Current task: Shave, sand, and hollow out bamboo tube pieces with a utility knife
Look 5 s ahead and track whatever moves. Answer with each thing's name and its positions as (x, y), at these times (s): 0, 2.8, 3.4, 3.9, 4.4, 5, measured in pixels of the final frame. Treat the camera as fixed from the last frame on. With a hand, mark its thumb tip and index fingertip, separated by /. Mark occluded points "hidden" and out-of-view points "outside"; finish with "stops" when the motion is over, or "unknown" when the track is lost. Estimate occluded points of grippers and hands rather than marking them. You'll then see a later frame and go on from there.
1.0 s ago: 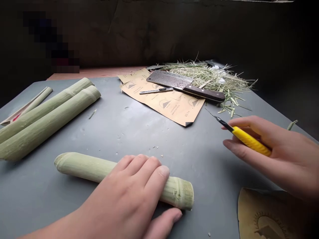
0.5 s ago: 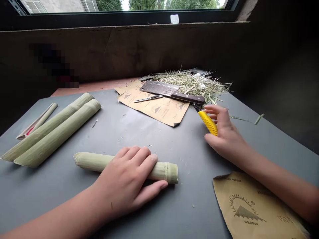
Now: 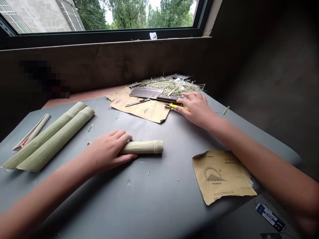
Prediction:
yellow utility knife: (178, 108) (184, 114) stops
torn sandpaper sheet: (223, 176) (153, 132) (152, 140) (155, 124) (152, 123) (156, 111)
bamboo tube with node ring: (127, 147) (137, 158) (127, 157) (127, 148) (130, 148) (133, 148)
left hand: (135, 154)/(131, 145) (134, 166)/(127, 166) (64, 96)/(59, 95) (60, 85)/(56, 84) unknown
right hand: (181, 107)/(177, 104) (154, 136)/(140, 134) (152, 143)/(136, 139) (153, 138)/(135, 133) (150, 137)/(136, 133) (152, 128)/(140, 125)

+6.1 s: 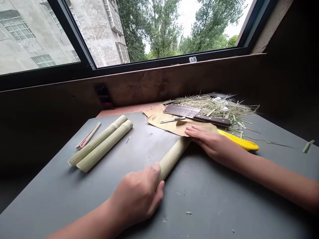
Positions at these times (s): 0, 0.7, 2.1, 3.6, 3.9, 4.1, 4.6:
torn sandpaper sheet: (196, 129) (193, 130) (169, 148) (181, 123) (181, 121) (189, 119) (188, 136)
bamboo tube with node ring: (168, 161) (167, 160) (153, 169) (164, 156) (171, 161) (174, 158) (169, 164)
left hand: (160, 182)/(161, 167) (158, 184)/(160, 172) (152, 177)/(150, 171) (152, 184)/(155, 169) (153, 188)/(157, 169) (155, 185)/(159, 165) (154, 184)/(159, 165)
right hand: (192, 144)/(181, 137) (190, 147)/(178, 140) (177, 149)/(163, 144) (182, 126)/(177, 130) (184, 121)/(185, 130) (191, 129)/(193, 136) (196, 147)/(178, 144)

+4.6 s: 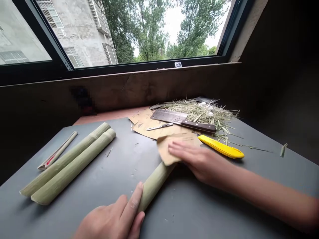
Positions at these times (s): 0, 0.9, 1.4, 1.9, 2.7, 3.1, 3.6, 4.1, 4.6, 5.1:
torn sandpaper sheet: (175, 147) (161, 172) (230, 106) (229, 120) (165, 174) (188, 145) (190, 148) (183, 157) (185, 163) (190, 160)
bamboo tube with node ring: (154, 184) (139, 201) (147, 186) (195, 178) (152, 216) (160, 180) (74, 149) (73, 151) (78, 159) (78, 159)
thick green bamboo tube: (75, 167) (75, 167) (75, 167) (75, 167) (75, 167) (75, 167) (75, 167) (80, 164) (86, 165) (165, 195)
left hand: (136, 213)/(143, 186) (138, 206)/(139, 187) unknown
right hand: (184, 160)/(165, 157) (177, 162)/(159, 159) (234, 113)/(241, 125) (232, 122)/(239, 131) (177, 177)/(160, 173) (193, 161)/(177, 153) (202, 163)/(190, 158) (197, 168)/(185, 164) (194, 174)/(179, 170) (180, 182)/(163, 171)

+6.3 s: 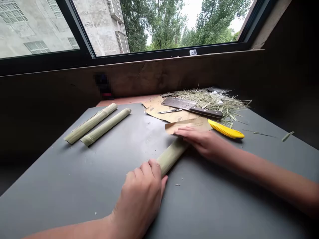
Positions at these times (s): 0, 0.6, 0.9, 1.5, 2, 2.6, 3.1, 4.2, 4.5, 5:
torn sandpaper sheet: (187, 127) (184, 129) (197, 119) (191, 118) (175, 134) (183, 126) (236, 91) (182, 117) (172, 128) (192, 132)
thick green bamboo tube: (171, 155) (168, 154) (179, 152) (177, 149) (177, 151) (174, 147) (177, 147) (155, 145) (153, 148) (153, 140)
left hand: (161, 179)/(149, 170) (160, 162)/(145, 175) (165, 182)/(159, 171) (163, 169)/(156, 174) (170, 167)/(162, 163) (154, 157)/(147, 168) (149, 151)/(140, 159) (142, 155)/(139, 153) (145, 161)/(141, 152) (137, 151)/(137, 140)
right hand: (185, 150)/(169, 147) (186, 140)/(173, 136) (193, 131)/(180, 127) (190, 140)/(176, 136) (182, 143)/(169, 141) (187, 139)/(174, 136) (241, 102)/(231, 97) (185, 122)/(178, 123) (176, 132)/(168, 132) (197, 135)/(199, 139)

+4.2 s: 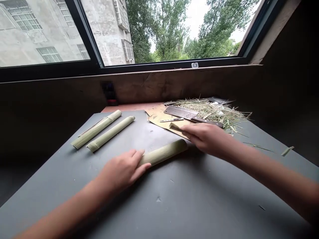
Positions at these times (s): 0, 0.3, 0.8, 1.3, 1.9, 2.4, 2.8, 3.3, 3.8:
yellow utility knife: (225, 141) (225, 141) (225, 141) (225, 141) (225, 141) (225, 141) (223, 137) (220, 133) (207, 146)
torn sandpaper sheet: (183, 128) (173, 137) (193, 142) (210, 153) (201, 142) (160, 118) (164, 127) stops
thick green bamboo tube: (159, 155) (158, 158) (155, 152) (152, 148) (159, 148) (150, 158) (162, 158) (154, 149) (142, 156)
left hand: (145, 163)/(142, 161) (148, 169)/(144, 160) (141, 159)/(141, 148) (167, 158)/(165, 143) (167, 159)/(165, 144) (150, 162)/(154, 146) (165, 173)/(168, 150) (165, 151)/(159, 152) (148, 141)/(147, 163)
right hand: (187, 133)/(180, 133) (178, 142)/(170, 141) (198, 146)/(200, 150) (198, 147)/(205, 152) (200, 147)/(197, 156) (159, 126)/(153, 122) (215, 131)/(216, 122) (218, 135)/(218, 140) (211, 161)/(198, 145)

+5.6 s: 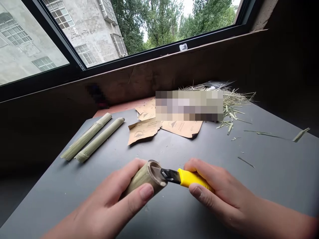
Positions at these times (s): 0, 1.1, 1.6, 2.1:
yellow utility knife: (188, 179) (191, 199) (188, 194) (190, 181)
thick green bamboo tube: (142, 183) (145, 195) (146, 191) (150, 189)
left hand: (154, 181)/(152, 177) (172, 206)/(157, 214) (169, 194)/(160, 208) (172, 189)/(156, 197)
right hand: (187, 184)/(188, 188) (187, 208)/(195, 219) (188, 203)/(193, 211) (187, 189)/(190, 202)

